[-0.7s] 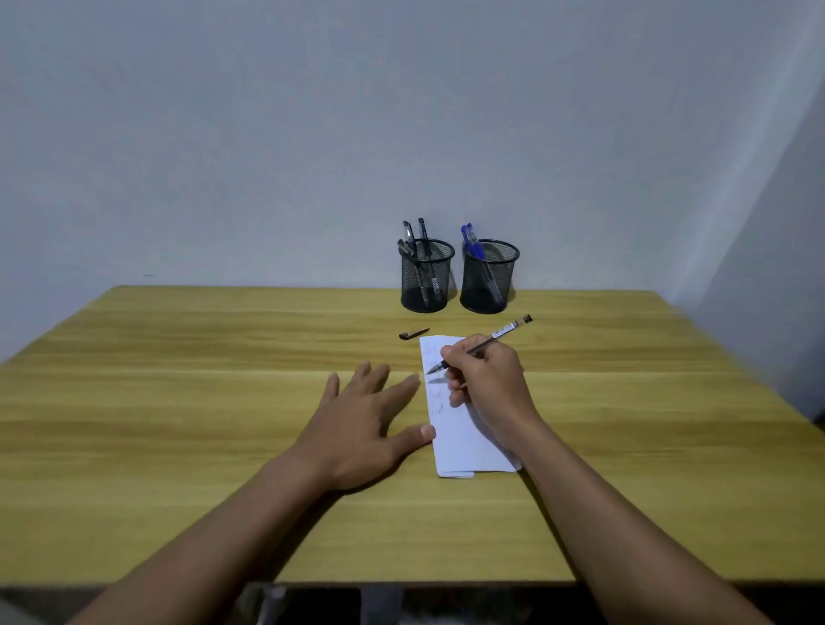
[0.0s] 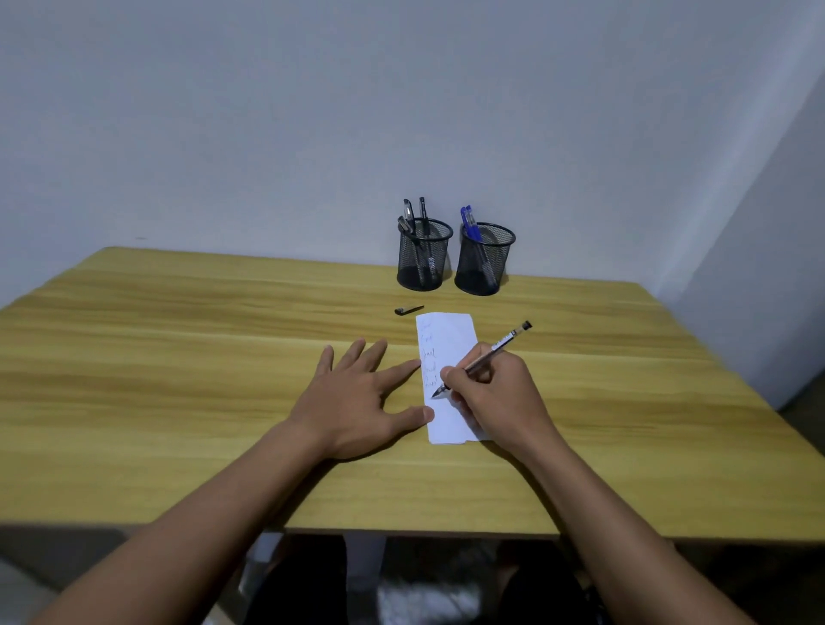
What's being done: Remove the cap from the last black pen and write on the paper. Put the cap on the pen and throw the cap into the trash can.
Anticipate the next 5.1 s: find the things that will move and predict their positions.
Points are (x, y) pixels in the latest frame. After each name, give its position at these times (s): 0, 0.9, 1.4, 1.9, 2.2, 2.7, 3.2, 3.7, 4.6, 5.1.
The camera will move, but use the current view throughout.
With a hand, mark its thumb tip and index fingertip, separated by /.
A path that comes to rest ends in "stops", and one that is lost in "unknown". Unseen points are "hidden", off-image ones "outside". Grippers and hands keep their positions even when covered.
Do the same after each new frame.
black pen: (483, 360) (488, 361) (494, 357) (512, 334) (515, 300) (514, 281) (528, 258) (522, 255) (591, 273) outside
black pen cap: (409, 309) (409, 309) (409, 309) (409, 309) (409, 311) (413, 287) (443, 264) (460, 257) (556, 269) outside
left hand: (431, 410)/(420, 355) (432, 411)/(422, 356) (432, 411)/(421, 356) (402, 339)/(397, 332) (394, 302)/(388, 296) (406, 290)/(405, 289) (435, 268)/(443, 259) (449, 258)/(458, 254) (541, 250)/(534, 231) (801, 426)/(759, 406)
right hand: (447, 369)/(457, 382) (455, 376)/(468, 387) (460, 375)/(474, 384) (471, 338)/(479, 353) (481, 299)/(476, 311) (485, 278)/(485, 280) (498, 252)/(504, 253) (490, 253)/(487, 251) (596, 276)/(593, 274) outside

